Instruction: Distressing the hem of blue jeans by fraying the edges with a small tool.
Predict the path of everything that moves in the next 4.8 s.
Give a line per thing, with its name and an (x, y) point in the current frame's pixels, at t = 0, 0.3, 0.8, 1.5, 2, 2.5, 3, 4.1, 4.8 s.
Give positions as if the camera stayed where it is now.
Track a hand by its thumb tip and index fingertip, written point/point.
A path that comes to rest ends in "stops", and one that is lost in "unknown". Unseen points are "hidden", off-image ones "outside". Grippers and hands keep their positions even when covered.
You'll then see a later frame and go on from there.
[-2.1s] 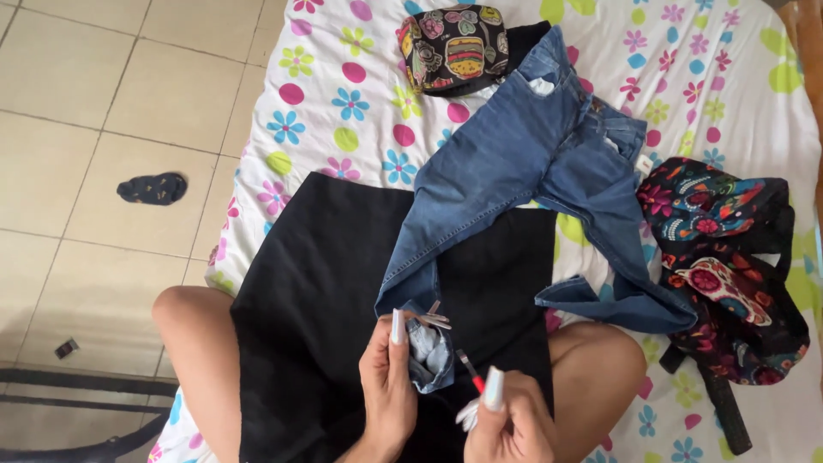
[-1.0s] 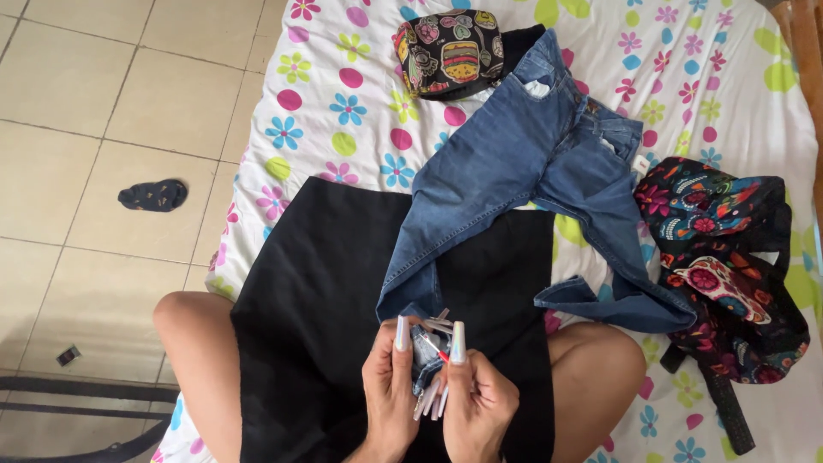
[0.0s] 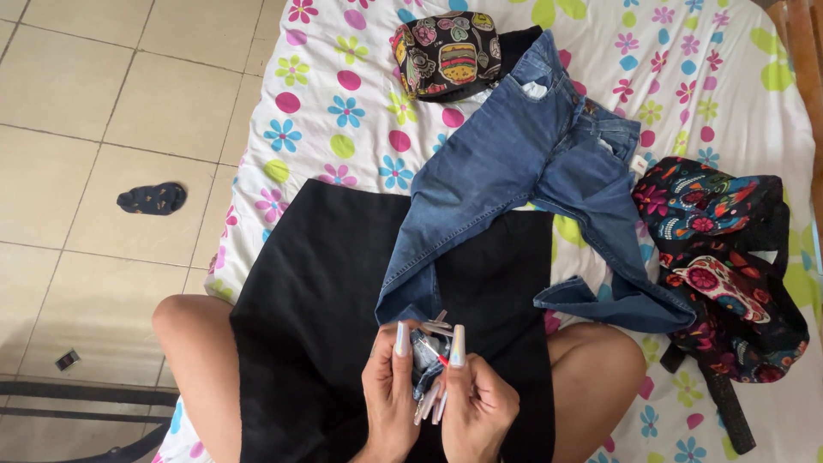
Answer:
left hand: (407, 344)/(427, 335) (402, 344)/(426, 338) (396, 335)/(413, 342) (394, 334)/(418, 341) (405, 343)/(428, 341) (406, 346)/(428, 342) (407, 347)/(428, 344) (412, 355)/(429, 346) (415, 355)/(428, 346)
right hand: (454, 362)/(442, 379) (452, 357)/(436, 374) (453, 354)/(433, 371) (466, 363)/(446, 381) (463, 371)/(449, 396) (461, 369)/(446, 392) (461, 368)/(446, 388) (465, 374)/(447, 391) (459, 370)/(442, 383)

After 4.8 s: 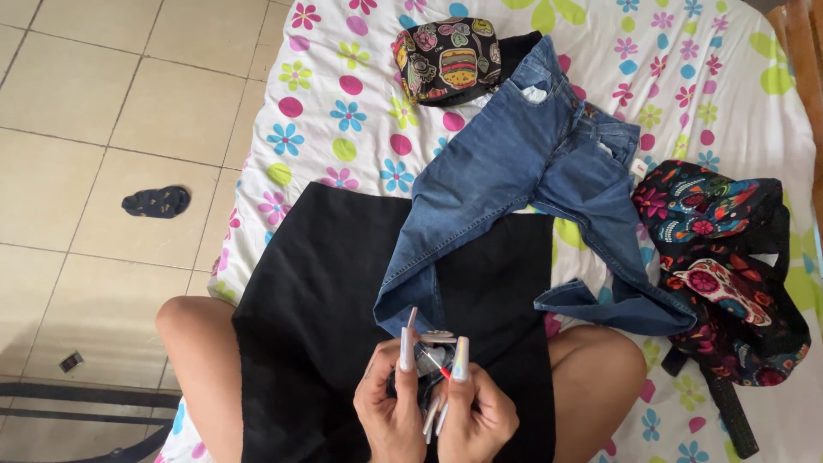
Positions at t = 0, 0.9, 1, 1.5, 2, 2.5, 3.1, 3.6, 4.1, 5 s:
red seam ripper: (445, 372) (435, 358) (435, 355) (457, 376) (453, 372) (454, 373) (453, 372) (443, 360) (451, 375) (464, 371)
left hand: (413, 359)/(426, 351) (414, 355)/(433, 355) (414, 357)/(433, 351) (402, 349)/(425, 340) (408, 352)/(433, 358) (412, 351)/(438, 353) (415, 354)/(436, 345) (406, 346)/(437, 347) (407, 347)/(436, 343) (433, 359)/(455, 336)
right hand: (458, 374)/(441, 387) (443, 361)/(434, 360) (444, 358)/(433, 356) (472, 378)/(455, 398) (467, 373)/(452, 389) (469, 374)/(452, 394) (467, 376)/(451, 392) (457, 358)/(435, 358) (465, 378)/(447, 395) (476, 374)/(456, 390)

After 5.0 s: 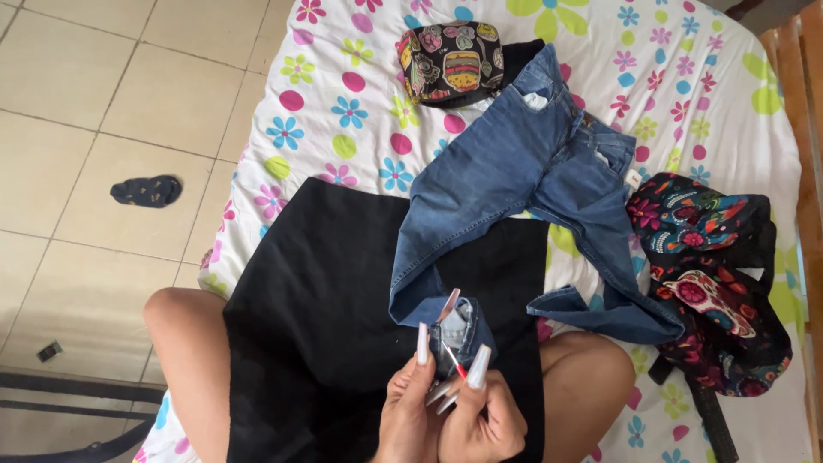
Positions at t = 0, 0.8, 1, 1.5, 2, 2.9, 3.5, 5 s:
red seam ripper: (460, 370) (459, 369) (457, 371) (454, 369) (453, 374) (448, 364) (502, 320) (471, 303)
left hand: (428, 358)/(451, 336) (431, 359)/(452, 331) (429, 358)/(452, 331) (429, 358)/(457, 341) (430, 364)/(454, 343) (436, 378)/(456, 361) (430, 353)/(437, 371) (440, 397)/(441, 389)
right hand: (472, 374)/(452, 389) (470, 373)/(456, 388) (467, 375)/(454, 391) (466, 375)/(453, 391) (461, 377)/(454, 396) (459, 367)/(444, 375) (503, 341)/(501, 320) (479, 314)/(473, 322)

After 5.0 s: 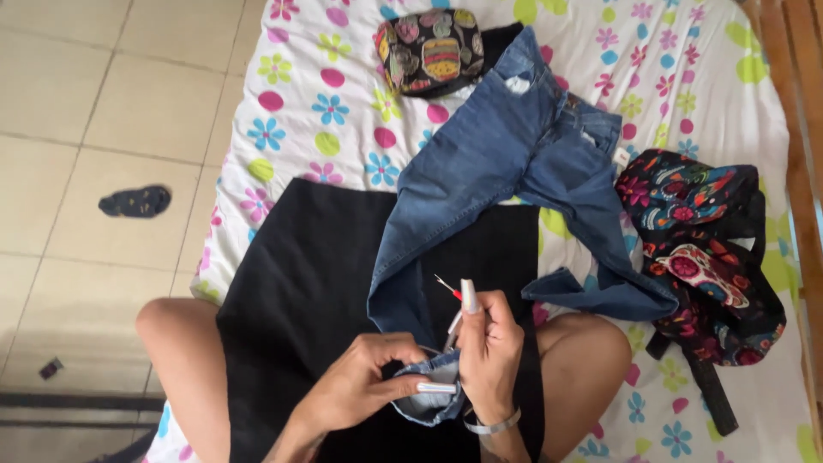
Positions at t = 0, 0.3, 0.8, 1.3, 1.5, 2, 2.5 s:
red seam ripper: (458, 295) (488, 308) (466, 365) (461, 360) (459, 359) (449, 372) (447, 363)
left hand: (430, 389)/(431, 381) (428, 361)/(433, 365) (416, 349)/(418, 369) (421, 351)/(420, 373) (421, 353)/(425, 371) (427, 360)/(431, 377) (423, 364)/(417, 374)
right hand: (467, 304)/(461, 313) (496, 328)/(496, 317) (476, 371)/(478, 374) (473, 362)/(476, 372) (474, 362)/(476, 372) (459, 368)/(463, 374) (453, 360)/(462, 369)

